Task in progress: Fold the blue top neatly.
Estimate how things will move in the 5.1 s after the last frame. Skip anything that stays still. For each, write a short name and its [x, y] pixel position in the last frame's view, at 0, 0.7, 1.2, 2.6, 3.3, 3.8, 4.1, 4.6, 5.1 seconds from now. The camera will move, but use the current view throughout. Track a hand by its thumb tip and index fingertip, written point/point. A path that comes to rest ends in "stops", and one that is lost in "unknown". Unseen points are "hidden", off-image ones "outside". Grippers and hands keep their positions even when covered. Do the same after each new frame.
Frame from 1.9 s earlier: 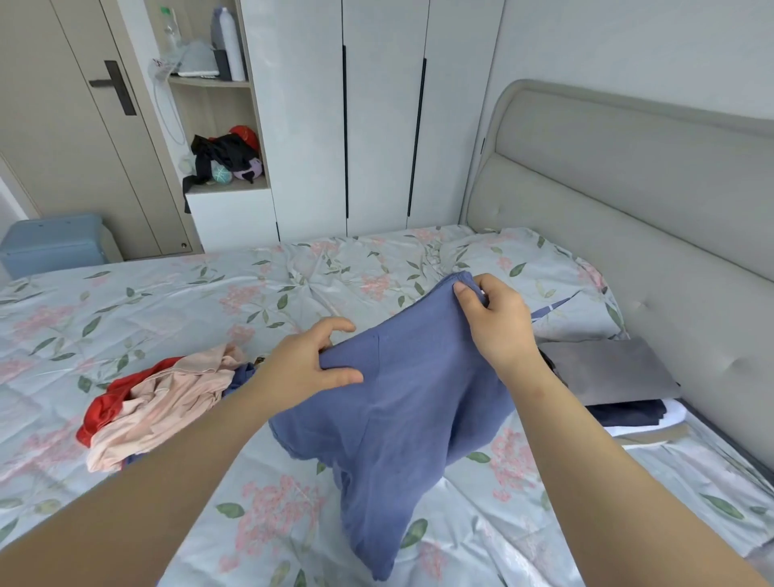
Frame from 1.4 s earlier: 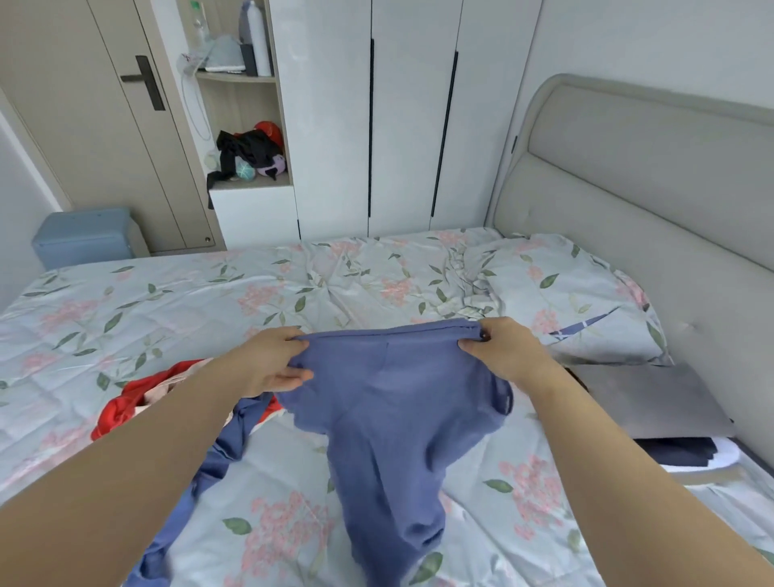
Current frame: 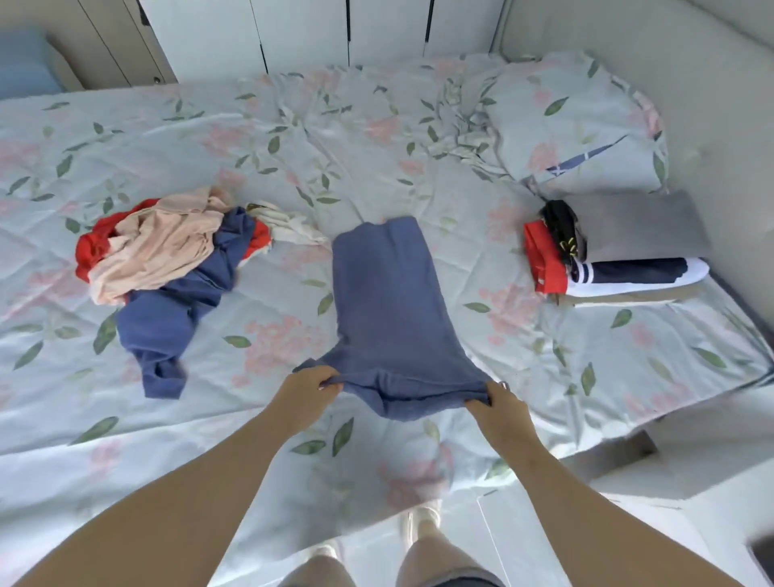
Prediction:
blue top: [393, 324] [404, 333] [399, 305] [390, 294] [397, 313] [395, 303] [393, 309] [398, 333] [402, 322]
left hand: [335, 378]/[330, 392] [349, 425]/[343, 430] [381, 381]/[378, 383] [363, 399]/[374, 369] [373, 357]/[374, 353] [382, 367]/[382, 325] [349, 370]/[362, 353] [379, 349]/[375, 356] [357, 318]/[336, 302]
right hand: [474, 399]/[472, 402] [452, 468]/[448, 467] [435, 397]/[438, 398] [441, 393]/[426, 370] [440, 355]/[445, 354] [420, 364]/[413, 331] [438, 366]/[426, 351] [426, 352]/[428, 361] [439, 310]/[451, 299]

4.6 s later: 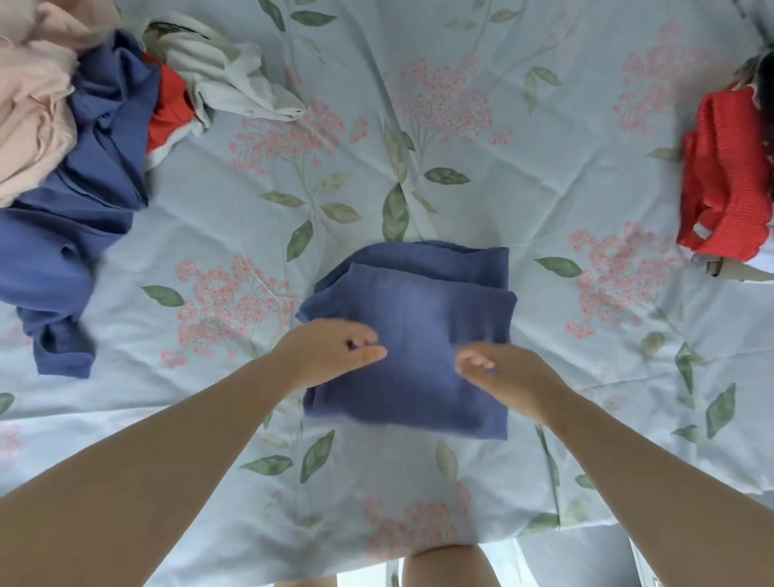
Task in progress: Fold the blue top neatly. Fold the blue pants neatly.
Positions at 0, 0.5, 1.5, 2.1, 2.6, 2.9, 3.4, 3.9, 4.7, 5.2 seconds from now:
blue top: [411, 339] [419, 328] outside outside outside outside hidden hidden hidden hidden
blue pants: [70, 215] [70, 215] [70, 215] [70, 215] [70, 215] [70, 215] [70, 215] [70, 215] outside outside
left hand: [379, 345]/[371, 352] [348, 280]/[315, 246] [606, 377]/[606, 373] outside outside [462, 398]/[435, 349] [23, 428]/[44, 402] [46, 314]/[16, 275] outside unknown
right hand: [457, 358]/[459, 366] [492, 277]/[519, 254] outside outside outside [666, 359]/[638, 327] [143, 408]/[171, 387] [141, 334]/[162, 325] [52, 348]/[72, 329] outside

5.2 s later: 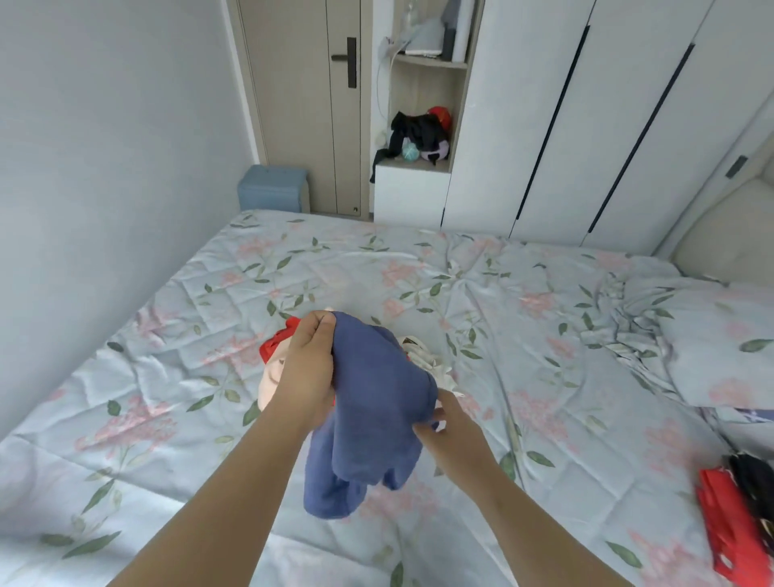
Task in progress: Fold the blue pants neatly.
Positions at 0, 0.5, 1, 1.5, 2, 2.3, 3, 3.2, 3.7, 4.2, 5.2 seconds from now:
blue pants: [369, 411] [450, 504] [474, 463] [467, 421] [492, 473] [454, 458] [526, 475] [511, 458] [501, 326] [526, 259] [497, 307]
left hand: [332, 317]/[347, 323] [371, 347]/[369, 348] [443, 359]/[455, 360] [434, 294]/[446, 310] [452, 341]/[459, 354] [451, 315]/[474, 310] [484, 399]/[491, 361] [464, 351]/[472, 353] [495, 143]/[480, 148] [491, 8]/outside [397, 115]/[400, 102]
right hand: [414, 416]/[410, 401] [486, 421]/[473, 417] [525, 361]/[523, 360] [521, 360]/[505, 360] [544, 348]/[554, 335] [474, 398]/[484, 370] [494, 352]/[497, 354] [509, 362]/[505, 344] [609, 165]/[641, 191] outside [659, 134]/[646, 131]

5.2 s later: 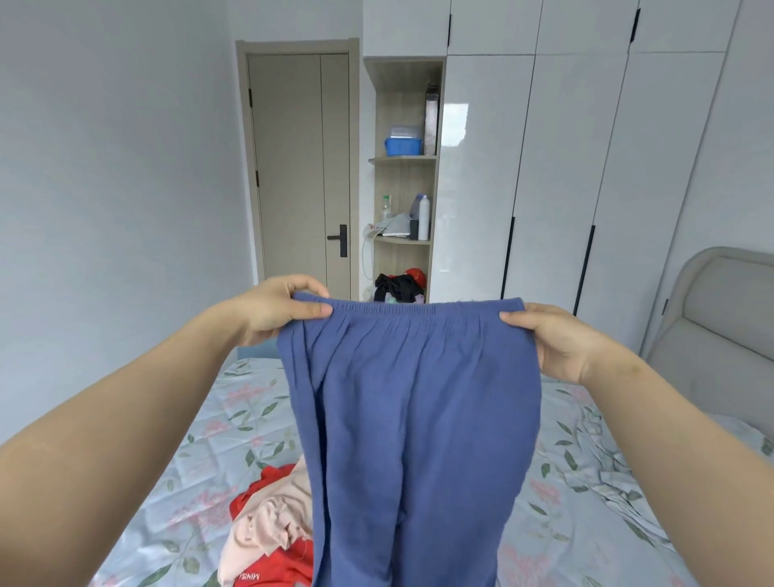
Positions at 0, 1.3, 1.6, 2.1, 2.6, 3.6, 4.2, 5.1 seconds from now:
blue pants: [411, 442] [417, 498] [422, 508] [408, 507] [417, 515] [427, 456] [481, 396] [523, 452]
left hand: [331, 312]/[331, 306] [389, 384]/[394, 385] [427, 391]/[405, 371] [398, 376]/[398, 356] [409, 397]/[408, 381] [381, 323]/[375, 328] [397, 205]/[406, 212] [482, 322]/[482, 324]
right hand: [494, 318]/[484, 317] [445, 384]/[448, 381] [435, 391]/[429, 376] [420, 430]/[430, 414] [421, 403]/[437, 399] [479, 327]/[492, 336] [541, 217]/[542, 220] [562, 339]/[569, 347]

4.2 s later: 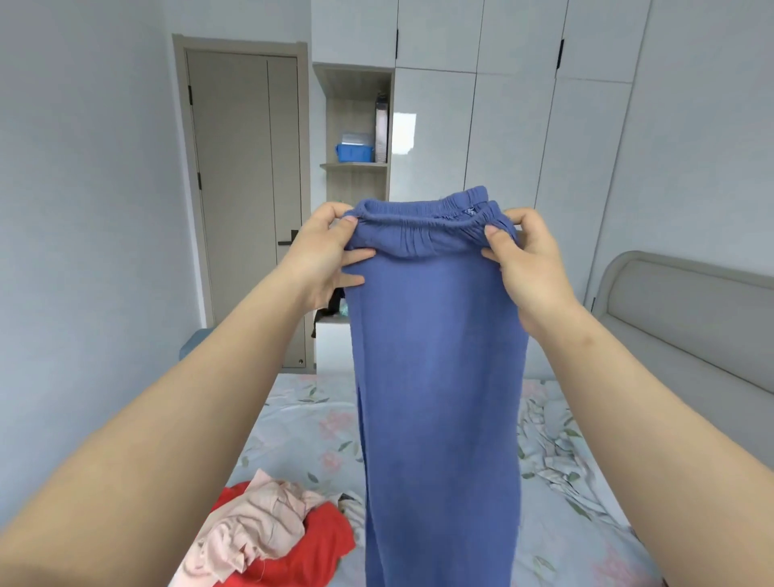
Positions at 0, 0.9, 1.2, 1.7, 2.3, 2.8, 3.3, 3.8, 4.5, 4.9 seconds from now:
blue pants: [438, 393] [477, 444] [472, 369] [471, 431] outside outside outside outside outside outside
left hand: [352, 213]/[362, 220] [436, 323]/[436, 325] [440, 256]/[442, 254] [423, 369]/[421, 369] outside [421, 528]/[407, 508] outside outside outside outside
right hand: [486, 225]/[487, 228] [507, 337]/[513, 344] [520, 270]/[526, 278] [522, 375]/[533, 386] outside [490, 556]/[488, 543] outside outside outside outside

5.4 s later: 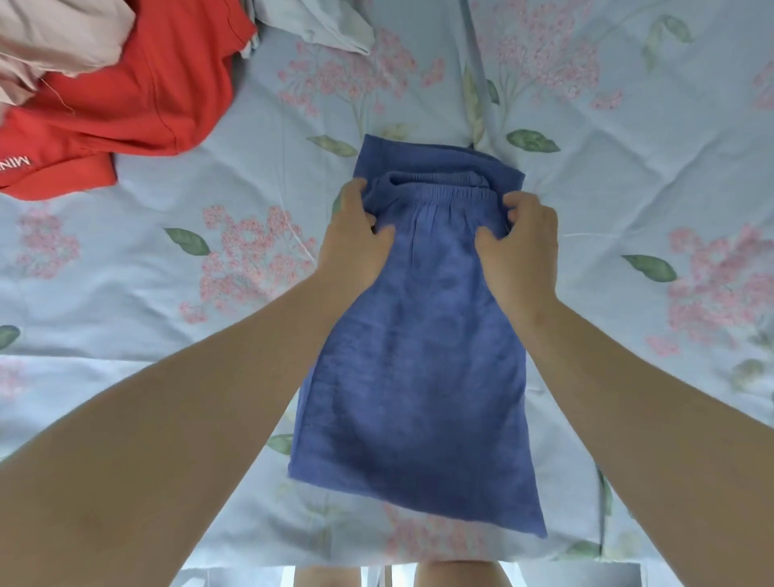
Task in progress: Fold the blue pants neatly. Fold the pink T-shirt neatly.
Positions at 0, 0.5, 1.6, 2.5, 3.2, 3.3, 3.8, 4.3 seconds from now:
blue pants: [421, 345] [421, 325] [440, 259] [448, 247] outside outside outside outside
left hand: [388, 222]/[370, 182] [354, 490]/[387, 429] [384, 165]/[389, 163] [398, 231]/[394, 231] [644, 496]/[606, 398] outside/[721, 429] outside outside
right hand: [488, 225]/[499, 200] [435, 447]/[444, 423] [567, 195]/[555, 202] [498, 255]/[498, 241] outside outside outside outside

